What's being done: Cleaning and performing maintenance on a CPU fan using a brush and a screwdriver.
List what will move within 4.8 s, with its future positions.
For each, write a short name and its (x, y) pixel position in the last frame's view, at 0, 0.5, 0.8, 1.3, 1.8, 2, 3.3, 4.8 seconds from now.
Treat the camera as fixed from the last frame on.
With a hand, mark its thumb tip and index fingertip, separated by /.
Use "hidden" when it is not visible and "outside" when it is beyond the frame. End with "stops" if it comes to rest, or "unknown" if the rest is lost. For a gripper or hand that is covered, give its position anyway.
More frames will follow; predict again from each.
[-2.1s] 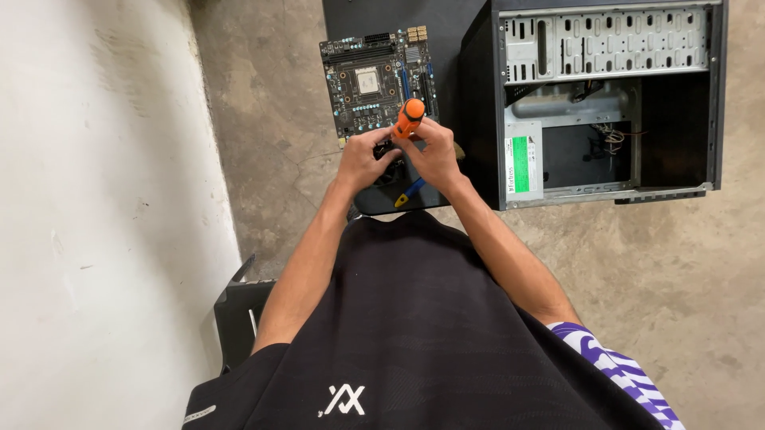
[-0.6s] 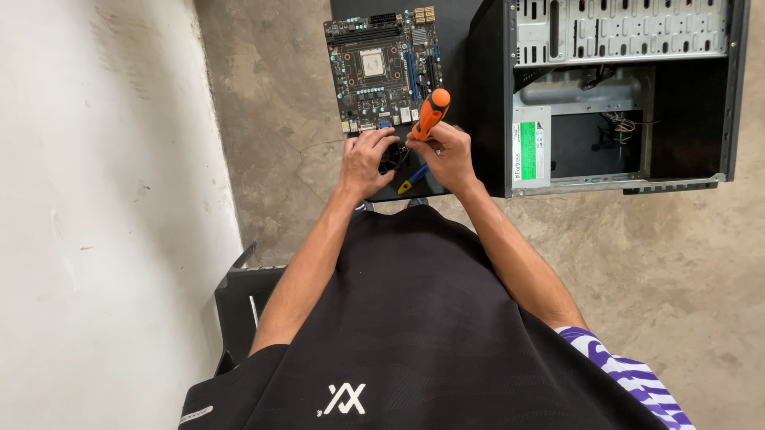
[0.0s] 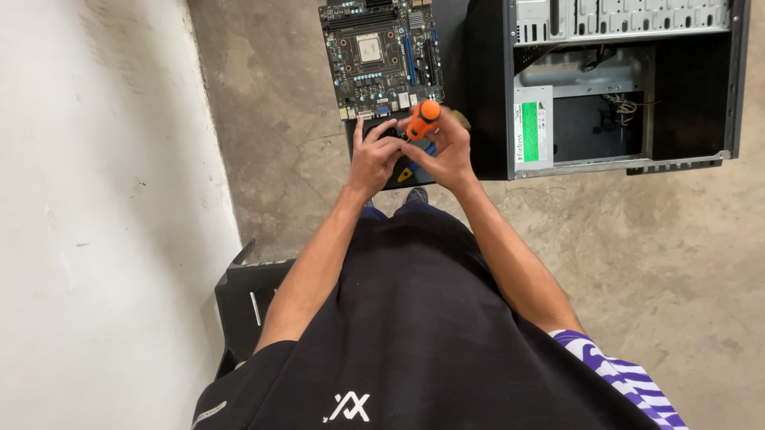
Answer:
orange-handled screwdriver: (417, 127) (416, 156) (420, 141) (417, 132) (412, 138) (418, 145) (406, 142) (405, 137)
left hand: (407, 148)/(407, 149) (397, 156)/(399, 120) (410, 149)/(408, 152) (417, 153)/(415, 119) (408, 149)/(395, 156) (414, 156)/(415, 155) (406, 150)/(394, 159) (406, 149)/(401, 158)
right hand: (399, 145)/(413, 106) (433, 148)/(406, 159) (451, 126)/(407, 144) (406, 139)/(414, 111) (437, 132)/(426, 133) (438, 131)/(444, 138) (426, 129)/(414, 127) (426, 129)/(407, 131)

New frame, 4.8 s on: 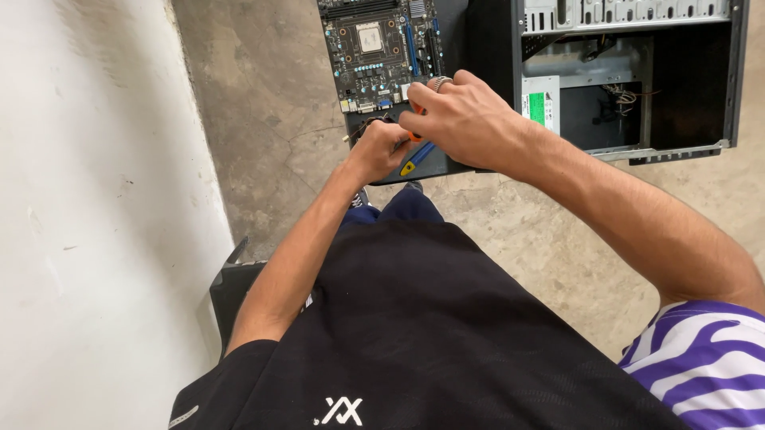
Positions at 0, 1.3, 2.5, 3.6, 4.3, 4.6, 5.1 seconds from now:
orange-handled screwdriver: (417, 129) (385, 131) (396, 129) (394, 143) (386, 136) (392, 140) (385, 141)
black CPU fan: (385, 131) (374, 142) stops
left hand: (414, 142)/(408, 151) (387, 143)/(393, 143) (382, 151)/(362, 112) (388, 154)/(384, 158) (386, 150)/(382, 151) (391, 151)/(394, 144) (381, 146)/(373, 159)
right hand: (438, 121)/(420, 122) (401, 124)/(400, 117) (367, 132)/(375, 133) (368, 153)/(381, 136) (377, 152)/(375, 120) (370, 166)/(374, 128) (369, 146)/(382, 141)

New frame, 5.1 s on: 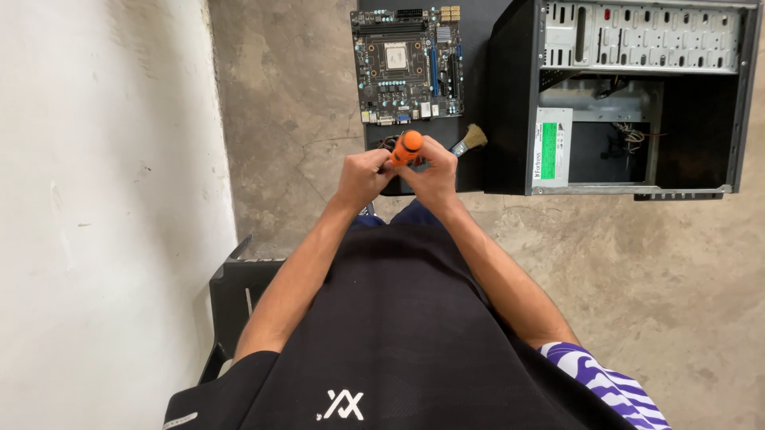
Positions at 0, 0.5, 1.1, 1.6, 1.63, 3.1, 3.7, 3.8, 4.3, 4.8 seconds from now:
orange-handled screwdriver: (403, 153) (406, 152) (413, 149) (410, 162) (410, 165) (404, 152) (427, 137) (428, 130) (411, 116) (398, 117)
left hand: (398, 159)/(388, 169) (394, 161)/(395, 167) (398, 173)/(389, 150) (395, 172)/(397, 169) (395, 171)/(395, 169) (401, 171)/(394, 154) (371, 141)/(375, 135) (369, 127)/(371, 115) (383, 156)/(377, 134) (387, 138)/(390, 133)
right hand: (387, 156)/(400, 153) (394, 159)/(403, 150) (396, 160)/(394, 155) (390, 171)/(399, 160) (391, 169)/(399, 161) (395, 158)/(398, 149) (410, 141)/(410, 131) (406, 132)/(411, 121) (394, 124)/(396, 113) (376, 128)/(385, 87)

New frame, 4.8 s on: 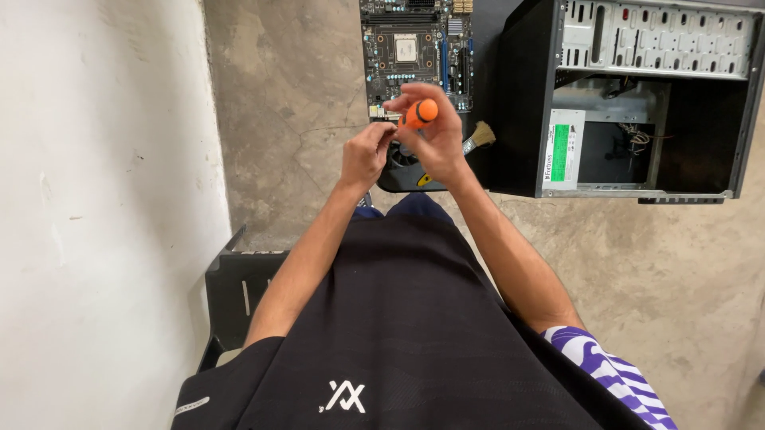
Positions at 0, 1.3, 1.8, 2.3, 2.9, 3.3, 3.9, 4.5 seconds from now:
orange-handled screwdriver: (415, 117) (410, 122) (399, 121) (399, 117) (405, 124) (401, 123) (405, 119) (405, 112)
left hand: (395, 134)/(398, 129) (398, 131)/(402, 123) (408, 129)/(400, 117) (405, 127)/(407, 116) (407, 127)/(403, 123) (411, 126)/(405, 120) (407, 124)/(406, 126) (402, 123)/(408, 127)
right hand: (391, 127)/(403, 85) (399, 91)/(413, 90) (393, 96)/(424, 97) (398, 109)/(405, 96) (376, 113)/(430, 98) (383, 109)/(429, 98) (415, 154)/(381, 92) (403, 105)/(415, 92)

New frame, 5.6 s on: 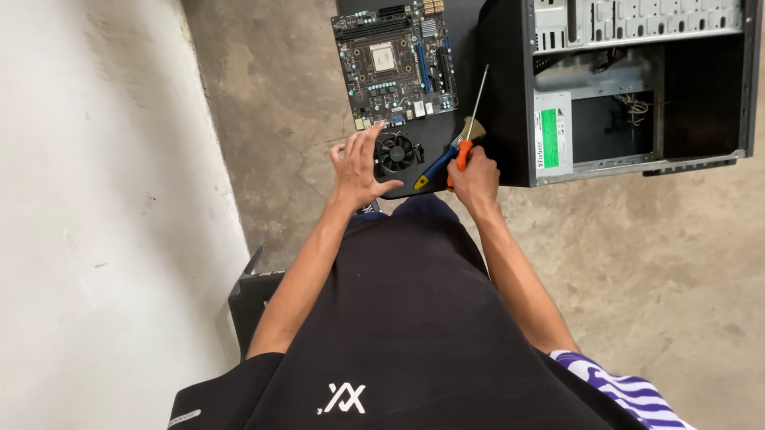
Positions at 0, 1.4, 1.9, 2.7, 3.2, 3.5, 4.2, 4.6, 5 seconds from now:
orange-handled screwdriver: (466, 142) (458, 110) stops
black CPU fan: (396, 153) (403, 151) (425, 157) (423, 168) (401, 153) (394, 151) (398, 149) (401, 151) (409, 148)
left hand: (409, 184)/(382, 125) (411, 176)/(385, 98) (425, 191)/(421, 125) (423, 200)/(421, 143) (401, 179)/(390, 121) (393, 173)/(384, 121) (392, 122)/(394, 127) (402, 127)/(392, 125) (399, 129)/(401, 136)
right hand: (450, 163)/(465, 160) (412, 133)/(408, 119) (427, 133)/(433, 118) (423, 153)/(445, 141) (411, 133)/(423, 126) (402, 133)/(414, 129) (400, 130)/(415, 127) (404, 127)/(422, 127) (404, 133)/(415, 126)

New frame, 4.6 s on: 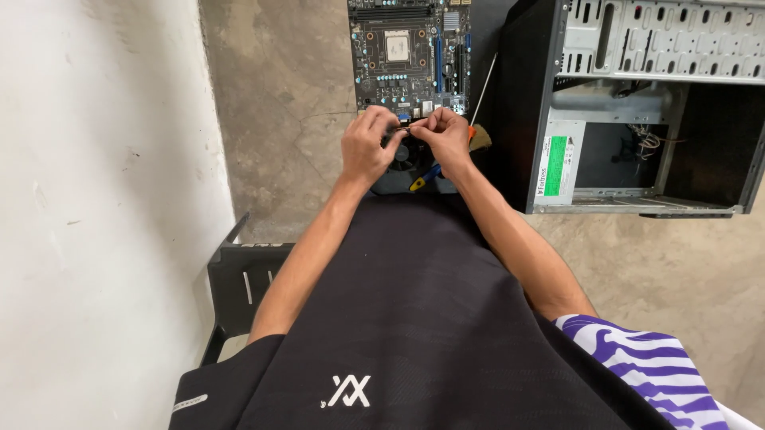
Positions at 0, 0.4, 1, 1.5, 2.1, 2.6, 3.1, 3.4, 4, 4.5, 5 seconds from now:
left hand: (407, 129)/(398, 126) (403, 130)/(405, 137) (405, 138)/(406, 142) (403, 140)/(405, 144) (401, 138)/(400, 145) (392, 134)/(391, 131) (396, 131)/(392, 130) (392, 130)/(388, 117) (397, 123)/(388, 114) (400, 123)/(400, 120) (400, 126)/(400, 126)
right hand: (410, 128)/(429, 131) (409, 134)/(421, 130) (412, 135)/(425, 133) (415, 127)/(426, 129) (406, 127)/(406, 127) (411, 126)/(408, 122) stops

